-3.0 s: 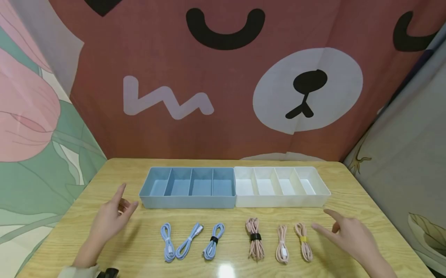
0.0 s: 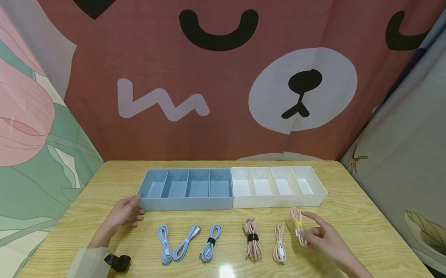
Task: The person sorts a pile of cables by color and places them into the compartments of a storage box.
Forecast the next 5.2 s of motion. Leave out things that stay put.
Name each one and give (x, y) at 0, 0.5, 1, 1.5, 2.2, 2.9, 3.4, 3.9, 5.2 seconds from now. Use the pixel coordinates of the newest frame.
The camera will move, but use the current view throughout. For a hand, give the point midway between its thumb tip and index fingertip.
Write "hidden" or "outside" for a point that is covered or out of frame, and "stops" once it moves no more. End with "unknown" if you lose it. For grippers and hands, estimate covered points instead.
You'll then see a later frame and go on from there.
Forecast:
pink cable with yellow tie: (298, 225) (295, 213) (288, 201) (280, 191) (265, 179) (252, 176) (241, 187) stops
right hand: (303, 222) (299, 210) (291, 198) (284, 189) (268, 177) (256, 175) (257, 180) (262, 184) (276, 196)

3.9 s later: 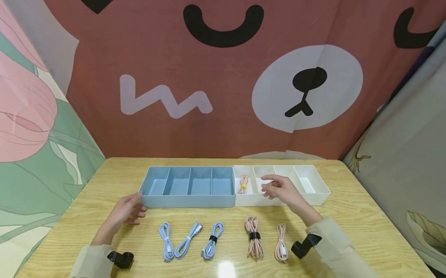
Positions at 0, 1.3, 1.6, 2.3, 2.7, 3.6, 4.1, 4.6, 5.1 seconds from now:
right hand: (264, 183) (278, 196) (281, 204) (291, 216) (296, 221) (293, 233) (290, 235) (288, 234) (281, 233)

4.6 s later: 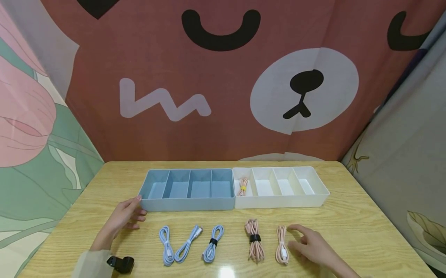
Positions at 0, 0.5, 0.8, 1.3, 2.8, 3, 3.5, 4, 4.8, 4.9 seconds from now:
pink cable with white tie: (282, 245) (281, 246) (282, 245) (282, 246) (285, 229) (284, 222) (282, 209) (278, 198) (274, 185) (273, 183)
right hand: (288, 236) (282, 234) (280, 235) (280, 236) (285, 217) (286, 212) (285, 199) (281, 189) (278, 177) (277, 175)

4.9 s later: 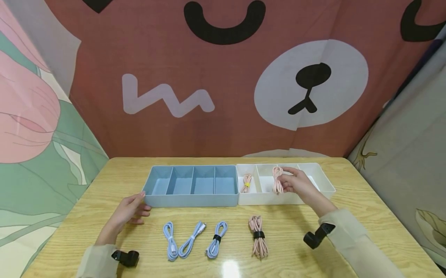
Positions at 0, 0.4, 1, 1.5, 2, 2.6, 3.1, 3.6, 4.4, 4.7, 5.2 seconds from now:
pink cable with white tie: (277, 181) (275, 176) (266, 183) stops
pink cable with black tie: (259, 236) (259, 236) (259, 236) (259, 236) (259, 236) (259, 236) (259, 236) (259, 236) (261, 235) (262, 234) (269, 223)
right hand: (281, 172) (279, 169) (279, 170) (281, 175) (279, 186) (273, 203) (264, 212) (257, 222) (256, 224) (258, 221) (265, 209)

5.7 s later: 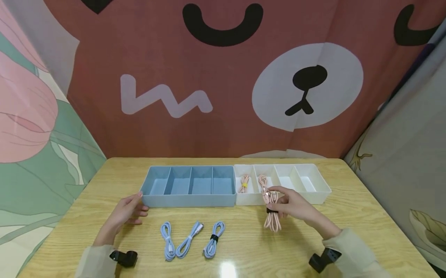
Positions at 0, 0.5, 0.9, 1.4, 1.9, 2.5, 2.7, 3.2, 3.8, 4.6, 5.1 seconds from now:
pink cable with black tie: (272, 211) (277, 199) (284, 190) (292, 182) (294, 174) (287, 184) stops
right hand: (270, 198) (275, 187) (284, 179) (291, 171) (295, 165) (294, 169) (293, 170) (285, 174) (271, 183) (253, 198) (241, 210)

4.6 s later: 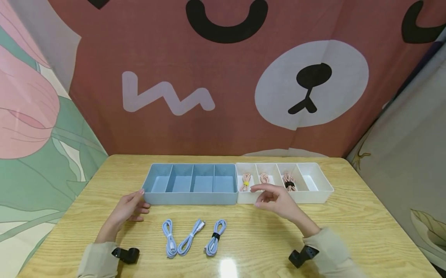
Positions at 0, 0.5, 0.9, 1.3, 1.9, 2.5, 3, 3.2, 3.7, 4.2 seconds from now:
right hand: (255, 197) (243, 209) (234, 216) (229, 221) (224, 227) (223, 229) (225, 229) (224, 229) (226, 232) (227, 231)

